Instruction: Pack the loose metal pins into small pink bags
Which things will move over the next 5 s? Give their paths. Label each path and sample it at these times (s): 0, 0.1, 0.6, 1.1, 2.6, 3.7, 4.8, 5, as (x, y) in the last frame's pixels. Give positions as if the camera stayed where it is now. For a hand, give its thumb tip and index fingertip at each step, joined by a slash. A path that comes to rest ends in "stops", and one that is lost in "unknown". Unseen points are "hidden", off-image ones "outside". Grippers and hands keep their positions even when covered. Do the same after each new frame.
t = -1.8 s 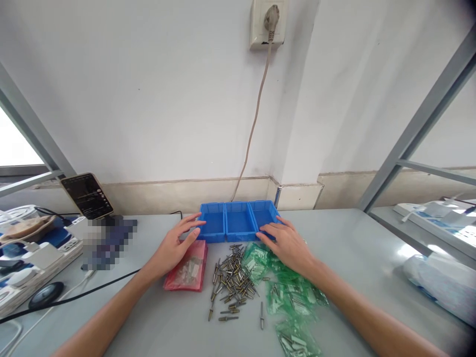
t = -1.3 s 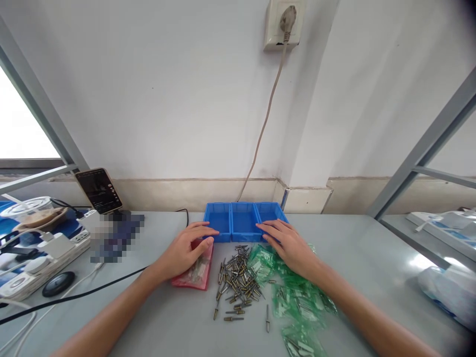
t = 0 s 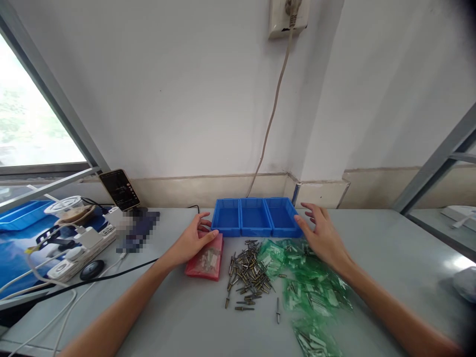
right hand: (298, 215)/(300, 204) (300, 212)/(301, 205) (299, 213)/(295, 209) (295, 215)/(292, 207) (289, 221)/(290, 206) unknown

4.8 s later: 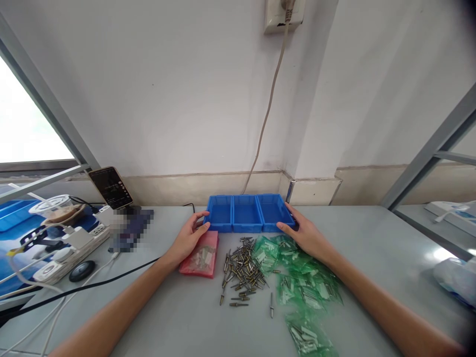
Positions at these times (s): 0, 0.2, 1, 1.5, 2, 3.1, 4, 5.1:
left hand: (211, 221)/(211, 215) (211, 222)/(211, 214) (210, 221)/(210, 216) (210, 222)/(210, 214) (210, 221)/(211, 214) (210, 222)/(211, 213) (211, 222)/(212, 214) (201, 280)/(211, 237)
right hand: (279, 221)/(283, 201) (278, 221)/(283, 202) (278, 221)/(282, 202) (278, 221)/(282, 201) (278, 220)/(283, 201) (279, 220)/(284, 201) (278, 220)/(283, 201) (287, 212)/(288, 199)

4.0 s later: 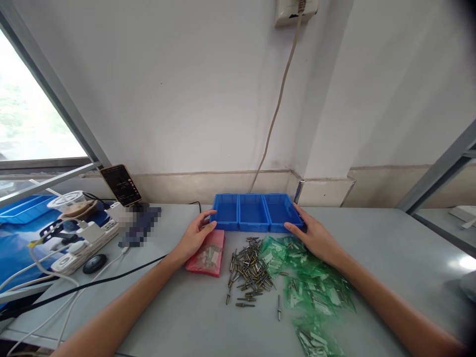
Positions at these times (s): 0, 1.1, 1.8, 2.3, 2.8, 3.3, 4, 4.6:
small pink bag with metal pins: (207, 255) (211, 255) (215, 255) (213, 236) (243, 242) (255, 248) (250, 246) (253, 250)
left hand: (217, 221)/(218, 213) (207, 278)/(218, 236) (216, 274)/(223, 245) (215, 236)/(223, 231) (241, 232)/(238, 216) (245, 264)/(252, 237) (246, 246)/(244, 252) (245, 245)/(245, 250)
right hand: (286, 221)/(291, 201) (296, 213)/(297, 200) (297, 213)/(299, 199) (291, 216)/(287, 204) (256, 236)/(259, 246) (267, 235)/(266, 250) (262, 240)/(262, 227) (263, 241)/(267, 253)

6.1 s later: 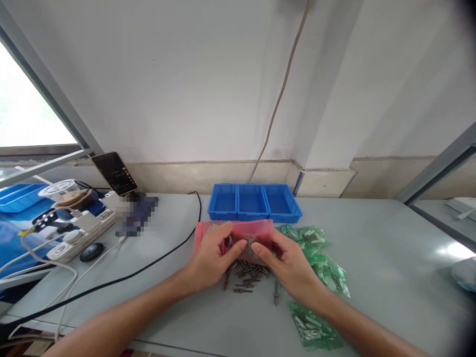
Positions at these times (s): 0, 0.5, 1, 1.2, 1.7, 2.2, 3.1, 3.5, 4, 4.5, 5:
small pink bag with metal pins: (251, 239) (251, 236) (249, 229) (250, 228) (248, 237) (253, 220) (251, 240) (241, 217) (223, 197) (227, 201) (225, 204)
left hand: (245, 239)/(245, 242) (245, 238)/(248, 235) (239, 234)/(238, 213) (230, 233)/(237, 214) (241, 231)/(240, 242) (231, 234)/(248, 228) (231, 231)/(242, 215) (230, 219)/(231, 221) (220, 195)/(219, 192) (224, 202)/(224, 206) (229, 205)/(227, 210)
right hand: (254, 241)/(247, 237) (257, 239)/(248, 231) (258, 236)/(260, 227) (263, 232)/(268, 225) (261, 231)/(262, 236) (273, 219)/(265, 229) (264, 227)/(265, 230) (266, 223)/(260, 228) (268, 225)/(263, 225) (267, 225)/(263, 225) (264, 227)/(260, 229)

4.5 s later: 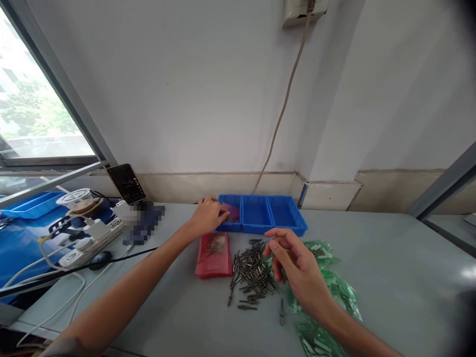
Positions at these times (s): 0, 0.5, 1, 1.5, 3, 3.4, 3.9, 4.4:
small pink bag with metal pins: (214, 254) (214, 254) (214, 254) (214, 254) (214, 254) (214, 254) (213, 257) (238, 258)
left hand: (229, 213)/(228, 217) (233, 217)/(231, 221) (232, 225)/(230, 219) (236, 226)/(236, 225) (215, 275)/(224, 250) (219, 273)/(226, 242) (211, 251)/(222, 252) (229, 252)/(240, 253)
right hand: (271, 238)/(267, 238) (268, 240)/(264, 242) (266, 243)/(262, 244) (265, 245)/(259, 248) (264, 248)/(257, 249) (263, 248)/(258, 249) (264, 247)/(258, 249) (250, 263)/(245, 257)

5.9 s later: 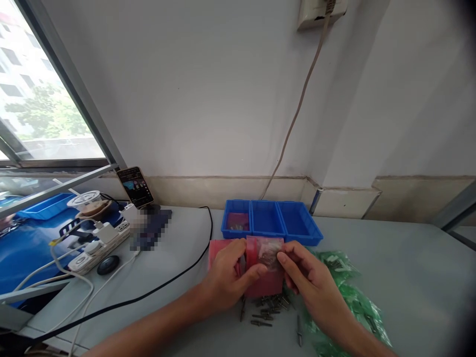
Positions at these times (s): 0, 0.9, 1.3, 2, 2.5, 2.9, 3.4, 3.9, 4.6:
small pink bag with metal pins: (264, 266) (268, 231) (260, 245) (262, 252) (263, 249) (266, 248) (263, 250) (261, 257) (260, 263)
left hand: (262, 264)/(257, 261) (257, 269)/(264, 243) (247, 254)/(259, 248) (247, 260)/(257, 267) (242, 259)/(258, 255) (248, 259)/(258, 250) (249, 260)/(256, 254) (249, 264)/(250, 260) (248, 256)/(243, 262)
right hand: (279, 251)/(278, 261) (274, 231)/(270, 235) (263, 244)/(260, 245) (267, 256)/(257, 258) (275, 249)/(272, 247) (277, 247)/(280, 240) (274, 249)/(274, 234) (279, 250)/(271, 271) (265, 261)/(274, 277)

